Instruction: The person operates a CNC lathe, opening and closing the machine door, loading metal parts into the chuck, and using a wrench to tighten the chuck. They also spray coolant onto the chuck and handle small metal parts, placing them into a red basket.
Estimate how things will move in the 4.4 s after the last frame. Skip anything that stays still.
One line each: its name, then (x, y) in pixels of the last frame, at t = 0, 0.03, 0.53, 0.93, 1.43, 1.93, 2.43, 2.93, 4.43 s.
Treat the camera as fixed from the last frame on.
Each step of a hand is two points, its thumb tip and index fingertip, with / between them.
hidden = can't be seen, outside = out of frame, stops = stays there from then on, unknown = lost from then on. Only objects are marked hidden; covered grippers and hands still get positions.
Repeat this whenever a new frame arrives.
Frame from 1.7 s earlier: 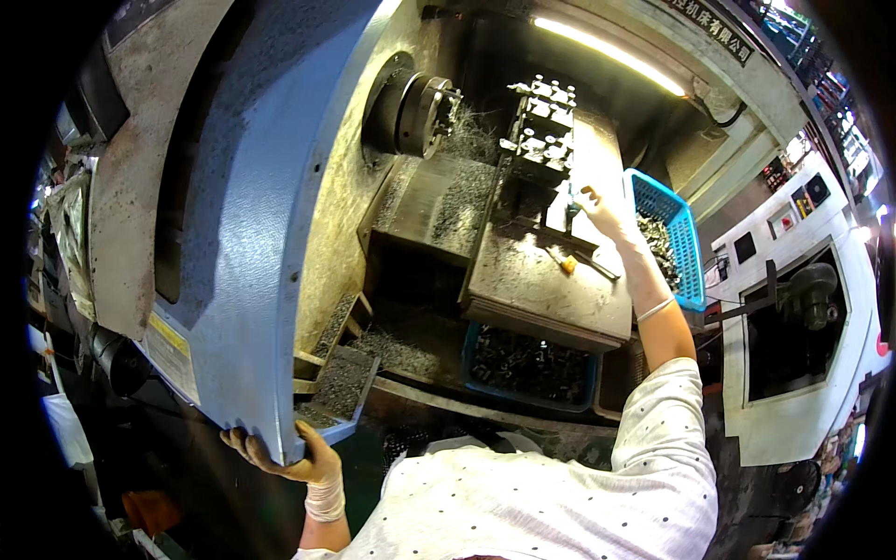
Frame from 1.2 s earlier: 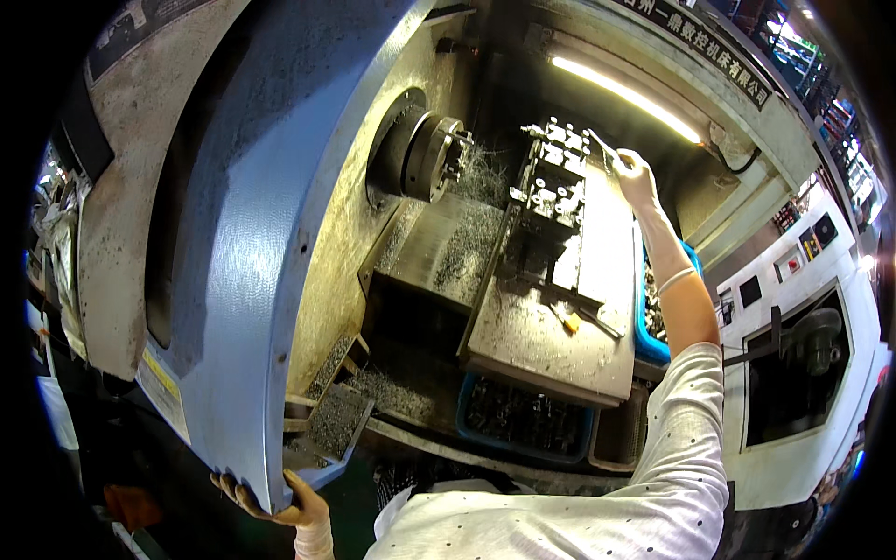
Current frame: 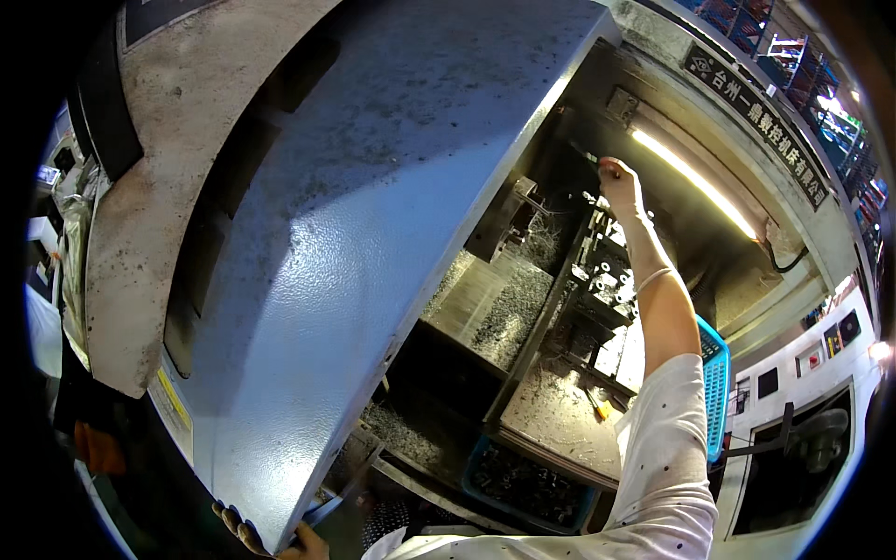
small thin brush: (591, 158) (597, 156) (594, 194) (621, 185) (597, 165) (594, 197) (649, 207) hidden hidden
left hand: (273, 519)/(234, 519) (272, 519)/(233, 520) (280, 517)/(239, 521) (280, 513)/(237, 514) (282, 514)/(243, 517) (277, 512)/(238, 513) (281, 517)/(237, 512) (102, 266)/(77, 219) unknown
right hand: (597, 164)/(598, 158) (599, 163)/(600, 157) (601, 192)/(604, 189) (624, 192)/(625, 186) (603, 173)/(607, 174) (602, 196)/(604, 198) (649, 218)/(649, 214) (569, 381)/(586, 351) (176, 457)/(176, 461)

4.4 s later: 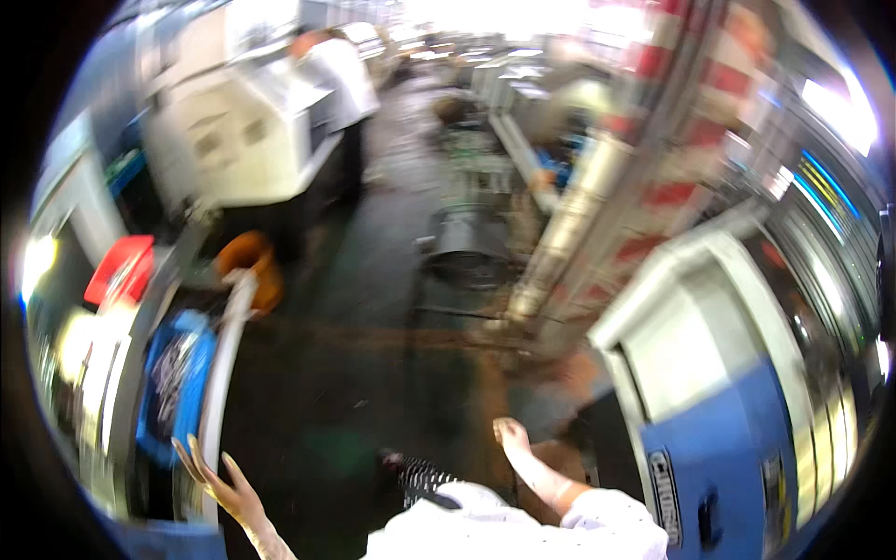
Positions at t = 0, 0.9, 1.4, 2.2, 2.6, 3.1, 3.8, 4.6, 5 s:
red plastic basket: (122, 273) (122, 273) (122, 273) (122, 273) (122, 273) (120, 277) (119, 295) stops
air blow gun with hose: hidden hidden hidden hidden hidden hidden (227, 318) (74, 397) hidden
left hand: (222, 455)/(193, 435) (179, 542)/outside unknown

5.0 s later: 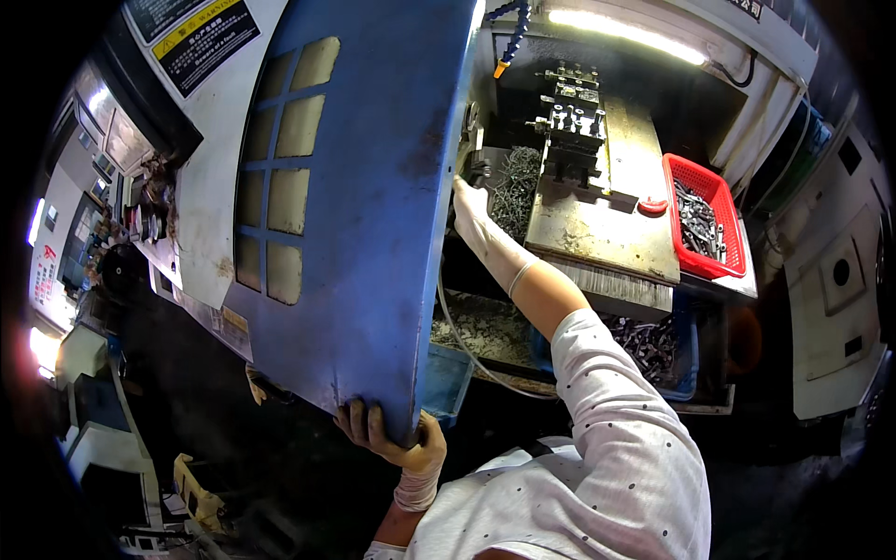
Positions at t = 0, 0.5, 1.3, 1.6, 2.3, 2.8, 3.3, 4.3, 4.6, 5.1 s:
air blow gun with hose: (472, 174) (500, 177) (475, 171) (463, 173) hidden hidden hidden hidden hidden hidden
metal lever part: hidden hidden hidden hidden hidden hidden (586, 379) (470, 122) stops
left hand: (405, 415)/(369, 405) (409, 416)/(375, 406) (404, 414)/(370, 406) (392, 409)/(361, 408) (368, 409)/(320, 412) (383, 404)/(330, 406) (380, 414)/(329, 416) (404, 429)/(367, 430) (407, 430)/(368, 428) (389, 478)/(326, 457)
right hand: (456, 173)/(454, 182) (487, 170)/(486, 175) (449, 174)/(447, 182) (443, 178)/(442, 187) (698, 368)/(703, 371) (677, 335)/(674, 334) (597, 381)/(580, 387) (459, 148)/(475, 122) (450, 138)/(476, 118) (464, 142)/(473, 121)

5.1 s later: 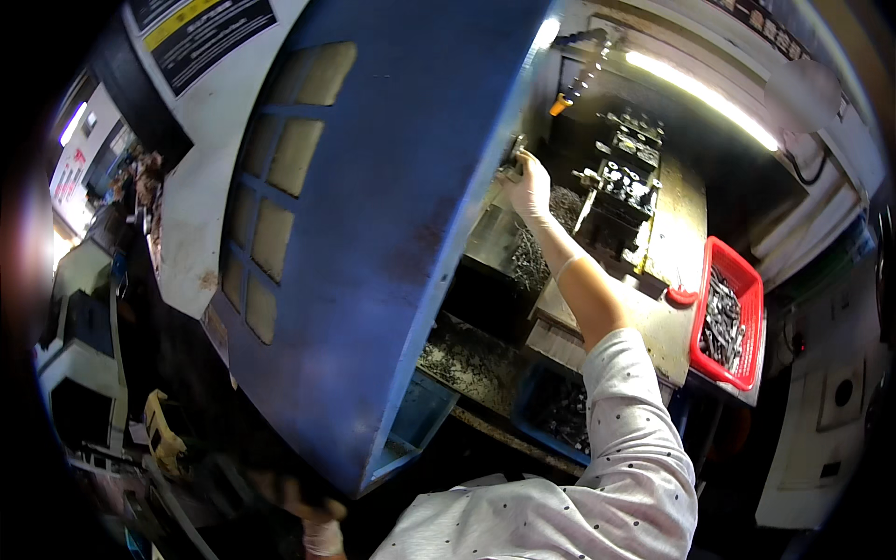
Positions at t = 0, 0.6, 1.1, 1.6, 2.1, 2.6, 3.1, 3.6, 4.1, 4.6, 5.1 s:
left hand: (334, 506)/(279, 475) (147, 219)/(134, 187) (148, 227)/(128, 193) (202, 262)/(157, 232) outside (276, 523)/(263, 513) (216, 449)/(213, 444) (232, 482)/(237, 487) (149, 289)/(152, 290) (154, 180)/(150, 175) (152, 161)/(148, 159)
right hand: (500, 175)/(514, 154) (549, 170)/(551, 166) (552, 175)/(554, 174) (465, 244)/(466, 241) (542, 483)/(507, 514) (182, 466)/(196, 504) (125, 308)/(112, 299) (142, 282)/(135, 263) (181, 226)/(184, 225) (174, 161)/(176, 161) (221, 99)/(224, 101)

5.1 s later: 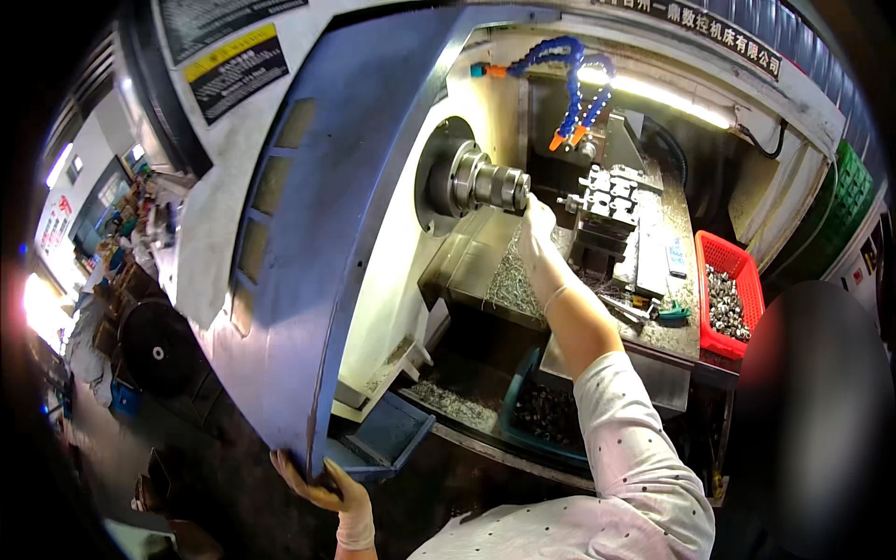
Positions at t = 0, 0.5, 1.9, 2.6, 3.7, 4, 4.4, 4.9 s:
green-handled air blow gun with hose: hidden hidden (688, 453) (512, 236) (530, 219) (526, 214) (523, 222) (519, 224)
left hand: (322, 457)/(282, 452) (323, 477)/(292, 467) (302, 436)/(258, 429) (327, 442)/(283, 437) (320, 446)/(281, 443) (313, 442)/(274, 444) stops
right hand: (527, 189)/(526, 196) (530, 183)/(528, 189) (678, 461)/(700, 457) (515, 220)/(505, 229) (517, 219)/(515, 226) (504, 219)/(506, 226) (502, 223)/(507, 228) (498, 226)/(505, 230)

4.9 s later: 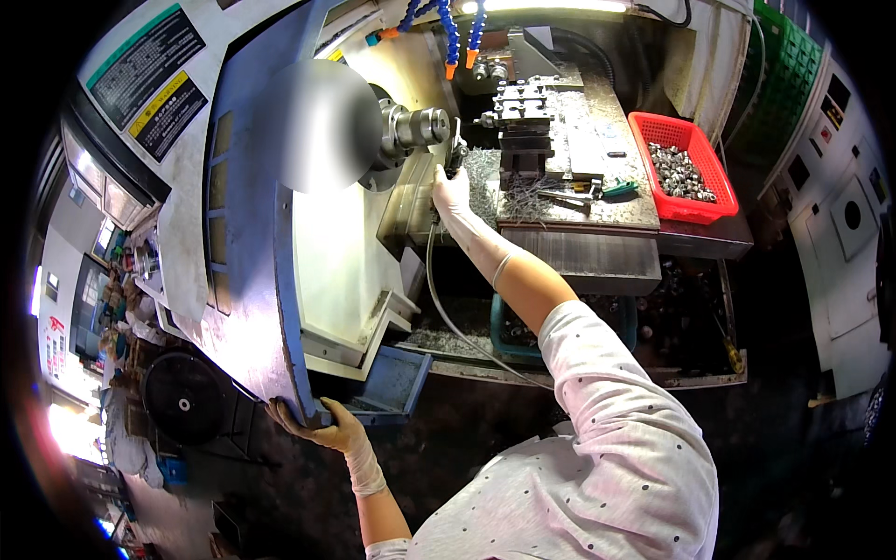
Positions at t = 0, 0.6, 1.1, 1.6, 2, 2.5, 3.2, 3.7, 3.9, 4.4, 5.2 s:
green-handled air blow gun with hose: (454, 160) (449, 160) (446, 159) (447, 158) (495, 163) hidden hidden hidden hidden hidden hidden
left hand: (313, 404)/(278, 405) (313, 405)/(275, 405) (313, 402)/(276, 403) (314, 405)/(274, 406) (310, 402)/(269, 406) (304, 397)/(261, 406) (304, 406)/(266, 415) (311, 411)/(269, 420) (312, 409)/(273, 419) (326, 413)/(286, 419) (142, 278)/(140, 251)
right hand: (434, 167)/(442, 169) (431, 168)/(441, 172) (432, 168)/(445, 171) (433, 171)/(443, 175) (483, 172)/(482, 179) (693, 332)/(720, 319) (562, 319)/(564, 306) (442, 198)/(431, 196) (447, 112)/(445, 110) (431, 136)/(448, 126) (442, 124)/(463, 117)

